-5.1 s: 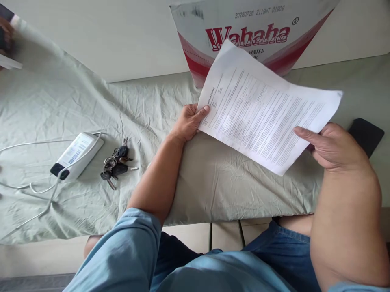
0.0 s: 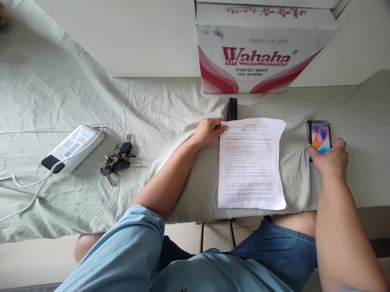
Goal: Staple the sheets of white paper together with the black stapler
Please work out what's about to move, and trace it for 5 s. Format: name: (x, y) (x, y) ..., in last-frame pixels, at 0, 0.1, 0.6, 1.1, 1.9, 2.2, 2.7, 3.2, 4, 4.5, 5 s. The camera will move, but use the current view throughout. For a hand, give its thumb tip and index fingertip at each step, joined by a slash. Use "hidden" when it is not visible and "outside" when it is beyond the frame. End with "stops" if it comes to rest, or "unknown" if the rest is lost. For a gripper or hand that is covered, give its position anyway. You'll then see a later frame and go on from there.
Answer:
stack of white printed sheets: (251, 164) (251, 164) (250, 158) (255, 158) (255, 151) (252, 149) (254, 149) (252, 148) (267, 82) (279, 108) (274, 107)
left hand: (227, 127)/(216, 131) (227, 127)/(216, 131) (233, 124)/(215, 126) (222, 107)/(216, 125) (231, 114)/(216, 121) (224, 105)/(213, 115) (229, 115)/(224, 122) (234, 125)/(225, 125) (213, 102)/(212, 94) (226, 122)/(222, 116) (226, 114)/(222, 122)
right hand: (306, 151)/(329, 139) (309, 152)/(339, 138) (272, 137)/(282, 126) (287, 137)/(290, 138) (289, 134)/(293, 135) (281, 131)/(289, 129) (283, 129)/(291, 127) unknown

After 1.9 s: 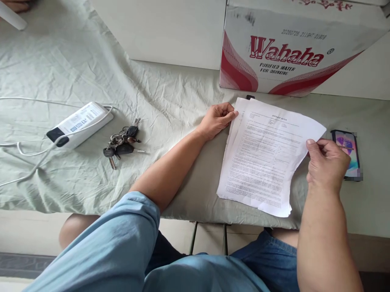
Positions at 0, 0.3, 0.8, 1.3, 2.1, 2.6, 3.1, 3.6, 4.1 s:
stack of white printed sheets: (266, 156) (263, 152) (265, 153) (263, 151) (294, 80) (303, 111) (297, 110) (269, 161) (264, 177)
left hand: (247, 111)/(229, 118) (241, 101)/(226, 111) (245, 112)/(237, 120) (248, 124)/(237, 123) (230, 96)/(229, 89) (240, 120)/(235, 113) (242, 111)/(234, 120) (245, 137)/(229, 137) (241, 141)/(242, 136)
right hand: (306, 142)/(310, 144) (297, 138)/(306, 137) (300, 136)/(309, 135) unknown

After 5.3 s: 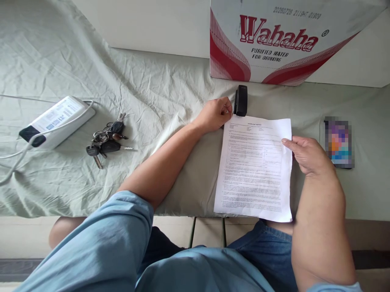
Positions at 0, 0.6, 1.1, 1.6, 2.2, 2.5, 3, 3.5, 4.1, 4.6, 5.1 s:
stack of white printed sheets: (255, 168) (259, 162) (262, 171) (262, 160) (263, 162) (261, 163) (261, 153) (291, 92) (299, 94) (293, 104) (297, 107)
left hand: (227, 117)/(228, 114) (225, 113)/(239, 109) (233, 100)/(232, 105) (241, 122)/(219, 118) (240, 116)/(223, 119) (239, 101)/(223, 120) (238, 111)/(223, 118) (220, 88)/(219, 100) (227, 115)/(226, 103) (228, 127)/(228, 109) (228, 104)/(219, 113)

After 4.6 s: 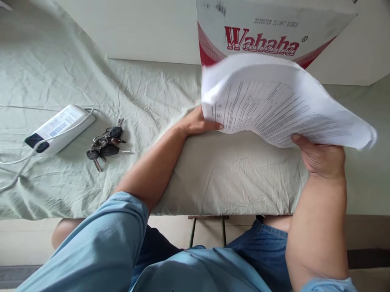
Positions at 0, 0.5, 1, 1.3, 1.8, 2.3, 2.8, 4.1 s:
stack of white printed sheets: (280, 104) (284, 106) (252, 161) (248, 172) (250, 169) (252, 163) (253, 165) (257, 160)
left hand: (221, 128)/(222, 110) (220, 106)/(213, 115) (232, 133)/(216, 135) (228, 136)/(226, 135) (227, 123)/(222, 121) (224, 112)/(227, 106) (221, 115)/(232, 111) (233, 120)/(218, 122)
right hand: (287, 138)/(308, 119) (288, 136)/(301, 123) (294, 131)/(289, 122) (266, 133)/(273, 142) (269, 131)/(282, 142) (273, 125)/(286, 139) (274, 125)/(282, 137) (276, 135)/(281, 132)

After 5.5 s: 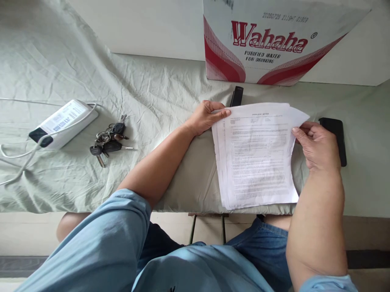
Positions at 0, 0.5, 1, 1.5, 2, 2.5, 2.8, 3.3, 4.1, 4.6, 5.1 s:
stack of white printed sheets: (257, 156) (252, 105) (266, 98) (292, 93) (288, 95) (283, 106) (284, 112) (261, 129) (253, 168) (254, 164) (256, 160)
left hand: (236, 113)/(219, 119) (199, 77)/(201, 96) (206, 84)/(206, 96) (225, 111)/(220, 105) (224, 121)/(225, 104) (219, 125)/(221, 109) (223, 121)/(222, 105) (223, 103)/(217, 112) (231, 129)/(227, 124) (225, 116)/(223, 111) (225, 117)/(229, 108)
right hand: (287, 128)/(294, 126) (271, 134)/(275, 127) (290, 126)/(296, 118) (298, 129)/(311, 112) (295, 142)/(315, 107) (288, 139)/(305, 110) (289, 134)/(297, 115) (317, 124)/(311, 121) (267, 134)/(281, 146) (272, 132)/(284, 143) unknown

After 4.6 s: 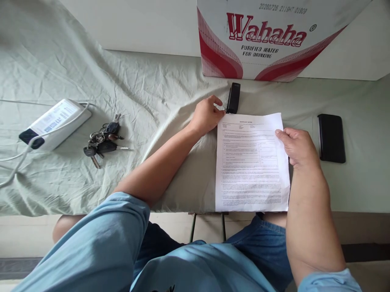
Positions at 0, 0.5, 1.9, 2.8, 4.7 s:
stack of white printed sheets: (252, 162) (254, 159) (258, 154) (253, 159) (294, 115)
left hand: (223, 114)/(221, 108) (223, 114)/(227, 105) (233, 117)/(215, 116) (235, 105)/(226, 116) unknown

